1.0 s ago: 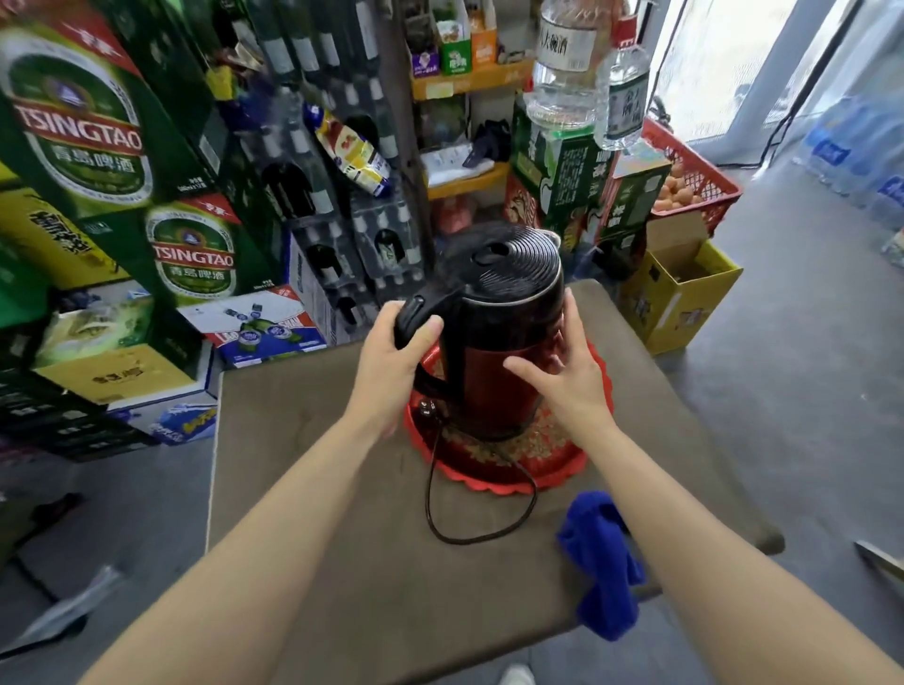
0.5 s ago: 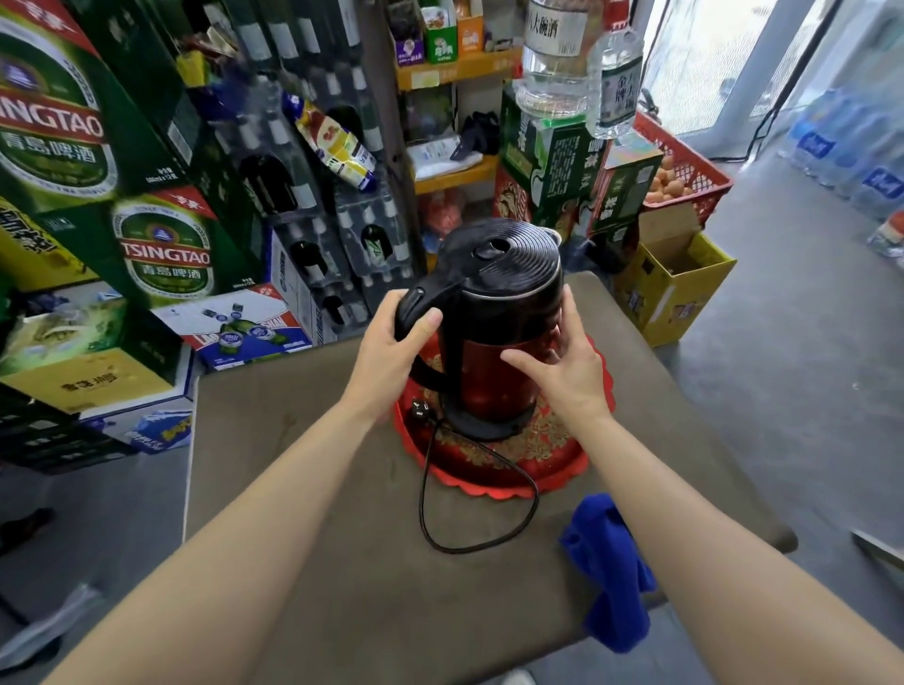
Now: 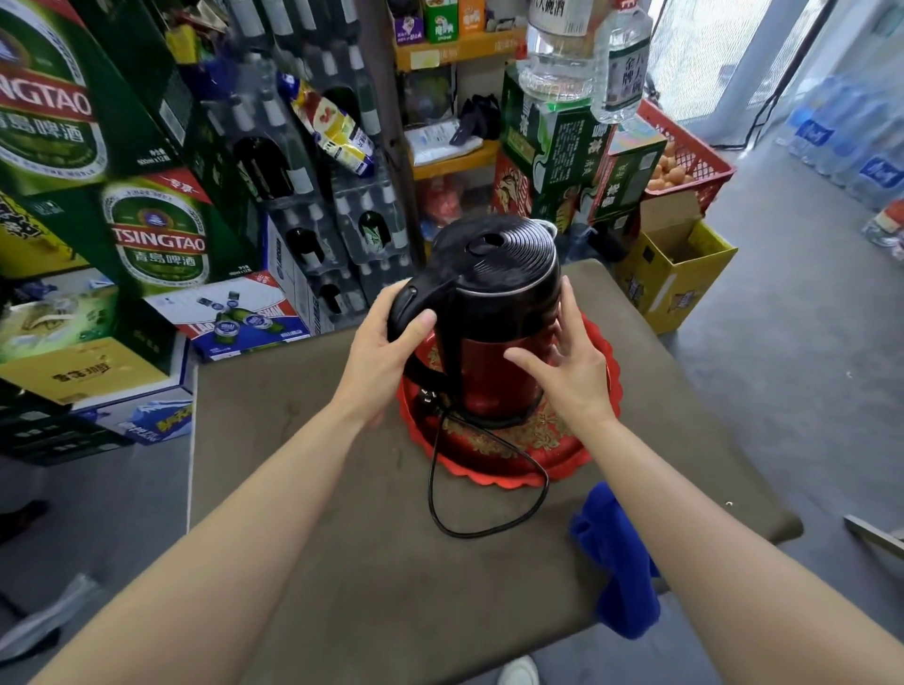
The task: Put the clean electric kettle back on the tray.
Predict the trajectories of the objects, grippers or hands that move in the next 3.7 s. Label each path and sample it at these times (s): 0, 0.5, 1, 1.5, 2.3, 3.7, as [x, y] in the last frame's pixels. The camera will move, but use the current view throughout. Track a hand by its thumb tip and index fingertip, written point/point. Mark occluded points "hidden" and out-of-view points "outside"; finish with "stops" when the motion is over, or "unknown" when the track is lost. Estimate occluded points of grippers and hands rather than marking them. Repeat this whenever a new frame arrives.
red and black electric kettle: [492, 322] [503, 329] [505, 328] [505, 328] [316, 349] [276, 349]
round red patterned tray: [511, 434] [511, 434] [511, 434] [522, 429] [353, 444] [309, 447]
left hand: [433, 314]/[431, 286] [444, 343]/[437, 307] [429, 410]/[384, 360] [428, 441]/[399, 386] [254, 466]/[217, 416] [214, 467]/[189, 422]
right hand: [507, 348]/[565, 280] [515, 374]/[579, 306] [539, 385]/[579, 317] [598, 398]/[623, 357] [429, 412]/[445, 360] [387, 414]/[406, 375]

